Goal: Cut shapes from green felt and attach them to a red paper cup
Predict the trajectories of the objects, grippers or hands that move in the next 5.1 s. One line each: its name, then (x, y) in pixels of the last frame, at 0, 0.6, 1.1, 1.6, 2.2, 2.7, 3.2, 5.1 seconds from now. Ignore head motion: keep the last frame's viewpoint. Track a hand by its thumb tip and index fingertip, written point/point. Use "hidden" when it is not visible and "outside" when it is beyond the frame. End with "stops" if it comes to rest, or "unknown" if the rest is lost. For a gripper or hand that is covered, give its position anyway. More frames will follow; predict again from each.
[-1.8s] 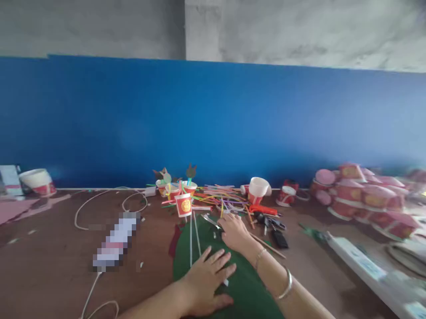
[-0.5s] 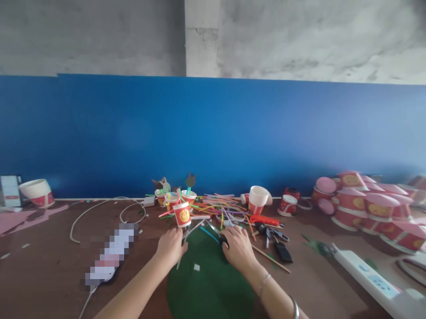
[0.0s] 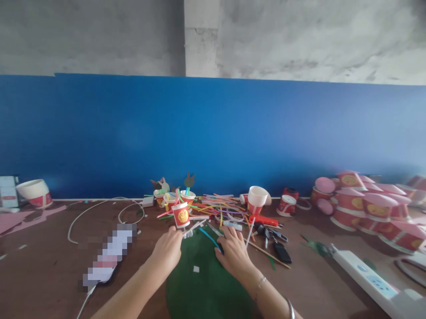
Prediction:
small tape roll: hidden (234, 239) (233, 236) (215, 255) (206, 268) (208, 272) (208, 272) (205, 255)
left hand: (172, 242)/(179, 243) (213, 198)/(218, 188) (217, 297)/(223, 266) (181, 257)/(198, 246) (183, 252)/(196, 239) (210, 291)/(210, 259) (196, 273)/(197, 252) (208, 268)/(208, 243)
right hand: (218, 247)/(217, 246) (231, 204)/(228, 202) (239, 243)/(227, 231) (217, 260)/(211, 246) (208, 280)/(202, 254) (224, 253)/(217, 246) (229, 229)/(224, 231) (210, 221)/(206, 222)

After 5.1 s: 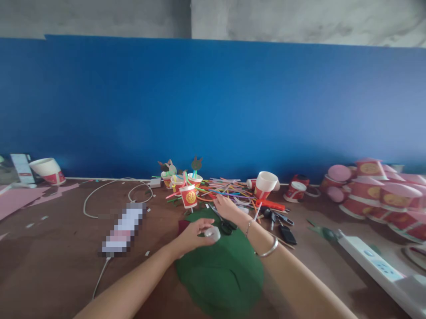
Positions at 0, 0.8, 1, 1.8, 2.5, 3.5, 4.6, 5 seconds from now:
small tape roll: (212, 234) (209, 238) (208, 246) (207, 247) (199, 240) (206, 247) stops
white marker with red end: hidden (215, 209) (216, 211) (222, 221) (221, 226) (224, 224) stops
left hand: (215, 245)/(215, 223) (209, 248)/(211, 223) (205, 259)/(210, 227) (206, 257)/(210, 229) (197, 250)/(205, 230) (208, 265)/(210, 231) (218, 276)/(216, 245) (241, 296)/(221, 250)
right hand: (216, 204)/(212, 204) (214, 213)/(211, 200) unknown

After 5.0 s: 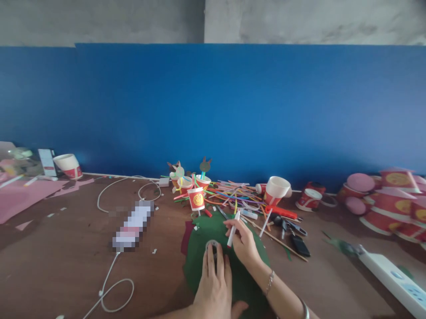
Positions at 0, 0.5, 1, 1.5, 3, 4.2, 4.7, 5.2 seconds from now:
white marker with red end: (234, 229) (234, 229) (235, 226) (235, 228) (228, 231) (224, 234) (220, 222) (200, 230)
left hand: (247, 306)/(228, 255) (242, 293)/(228, 253) (214, 239)/(210, 227) (219, 265)/(218, 244) (217, 276)/(221, 251) (215, 273)/(221, 251) (221, 271)/(223, 251) (223, 274)/(225, 251)
right hand: (234, 236)/(224, 226) (234, 236)/(225, 225) (234, 235)/(228, 222) (235, 236)/(227, 223) (225, 239)/(221, 225) (222, 240)/(219, 227) (215, 216)/(213, 228) (195, 232)/(203, 241)

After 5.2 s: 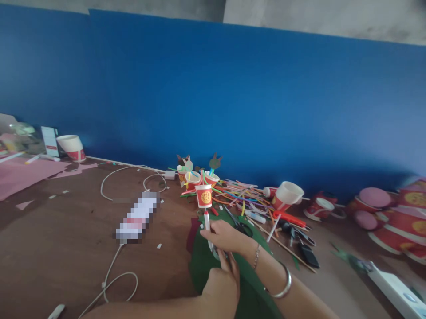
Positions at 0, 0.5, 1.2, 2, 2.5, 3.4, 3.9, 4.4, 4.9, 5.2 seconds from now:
white marker with red end: (208, 229) (203, 229) (207, 224) (217, 223) (227, 224) (245, 251) (250, 264) (246, 276) (215, 291) (208, 280)
left hand: (227, 275)/(229, 252) (227, 275)/(229, 253) (224, 275)/(229, 253) (226, 273)/(227, 251) (225, 276)/(227, 252) (220, 263)/(226, 248) (221, 259)/(219, 263) (219, 248)/(218, 255) (224, 248)/(224, 251) (224, 249)/(225, 251)
right hand: (203, 231)/(210, 240) (199, 233)/(207, 241) (202, 225)/(209, 233) (212, 220)/(216, 229) (222, 221)/(225, 231) (236, 245)/(236, 252) (240, 257)/(240, 264) (237, 265)/(236, 271) (222, 302)/(210, 285) (219, 291)/(206, 276)

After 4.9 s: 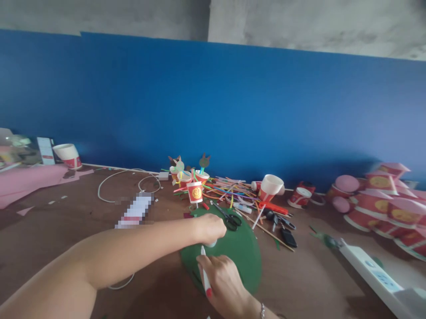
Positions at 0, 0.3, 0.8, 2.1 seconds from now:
white marker with red end: (205, 272) (199, 265) (199, 264) (233, 243)
right hand: (211, 281)/(200, 268) (208, 273)/(197, 262) (208, 266)/(198, 261) (225, 247)/(219, 249)

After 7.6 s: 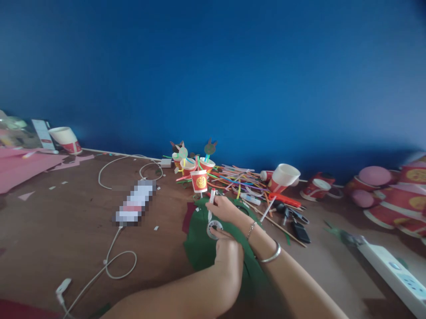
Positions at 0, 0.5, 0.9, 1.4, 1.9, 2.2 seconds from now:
small tape roll: (214, 229) (214, 229) (214, 228) (215, 228) (231, 235) (233, 233)
white marker with red end: (211, 206) (222, 205) (241, 209) (246, 221) stops
left hand: (231, 254)/(229, 236) (222, 246)/(224, 231) (223, 244)/(224, 238) (219, 243)/(215, 220) (233, 254)/(232, 226) (239, 263)/(235, 249)
right hand: (209, 204)/(212, 212) (218, 205)/(221, 212) (235, 206)/(231, 211) (245, 213)/(234, 213) (247, 213)/(238, 211) (242, 215)/(235, 211)

